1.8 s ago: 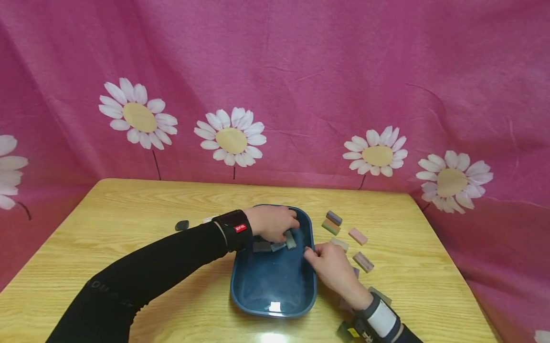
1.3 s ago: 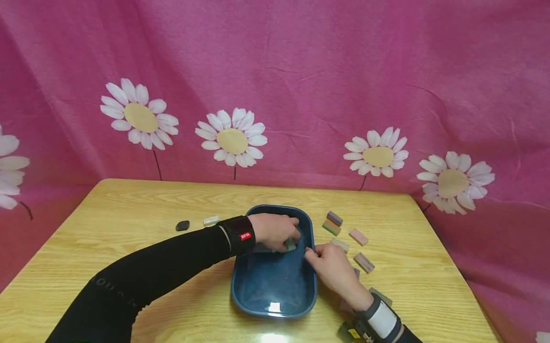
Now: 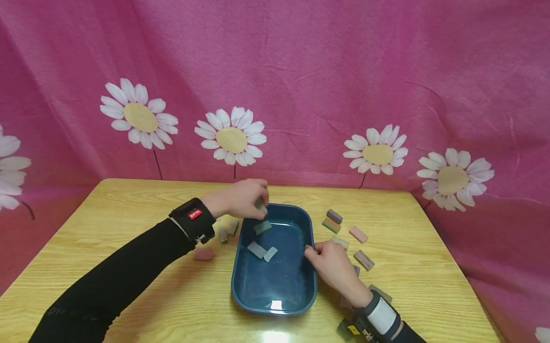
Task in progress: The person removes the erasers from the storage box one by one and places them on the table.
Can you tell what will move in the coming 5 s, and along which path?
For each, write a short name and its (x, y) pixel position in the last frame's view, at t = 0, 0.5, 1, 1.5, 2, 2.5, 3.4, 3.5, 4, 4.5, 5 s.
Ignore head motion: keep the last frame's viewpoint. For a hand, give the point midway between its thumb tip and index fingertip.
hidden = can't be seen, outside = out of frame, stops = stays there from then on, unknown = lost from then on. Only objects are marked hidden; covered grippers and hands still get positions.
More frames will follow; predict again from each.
grey-green eraser: (262, 208) (226, 196) (222, 211) stops
dark green eraser: (262, 227) (262, 227) (262, 227) (262, 227) (262, 227) hidden hidden hidden (271, 231) (252, 211) (208, 204)
left hand: (268, 210) (234, 200) (230, 209) (248, 195) (279, 214) (274, 234) (272, 234) (272, 235) (275, 233) (260, 209) (219, 208)

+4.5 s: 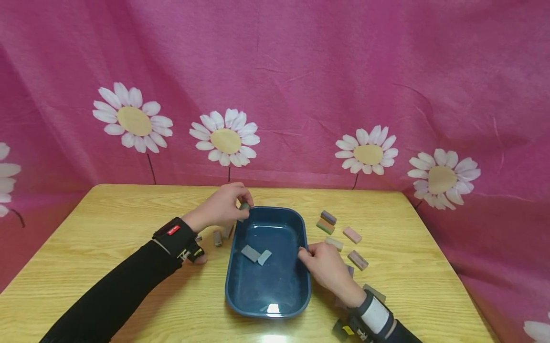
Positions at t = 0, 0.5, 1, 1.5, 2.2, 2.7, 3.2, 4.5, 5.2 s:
dark green eraser: (244, 210) (202, 203) (193, 207) (191, 208) stops
light blue eraser: (264, 257) (264, 257) (264, 257) (264, 257) (264, 255) (266, 257) (266, 260) (216, 227) (215, 252)
left hand: (253, 209) (214, 208) (205, 208) (245, 206) (271, 256) (271, 259) (271, 263) (226, 233) (225, 253)

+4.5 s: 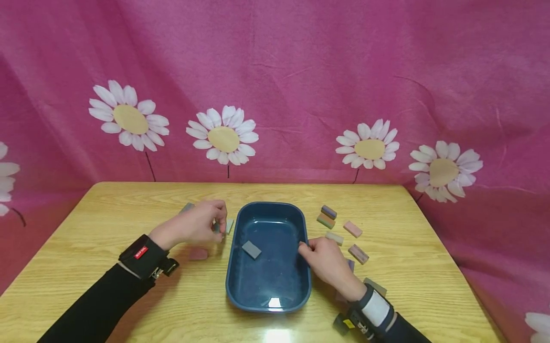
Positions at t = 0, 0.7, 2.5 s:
light blue eraser: (217, 227) (217, 252) hidden
left hand: (227, 233) (226, 253) (263, 258)

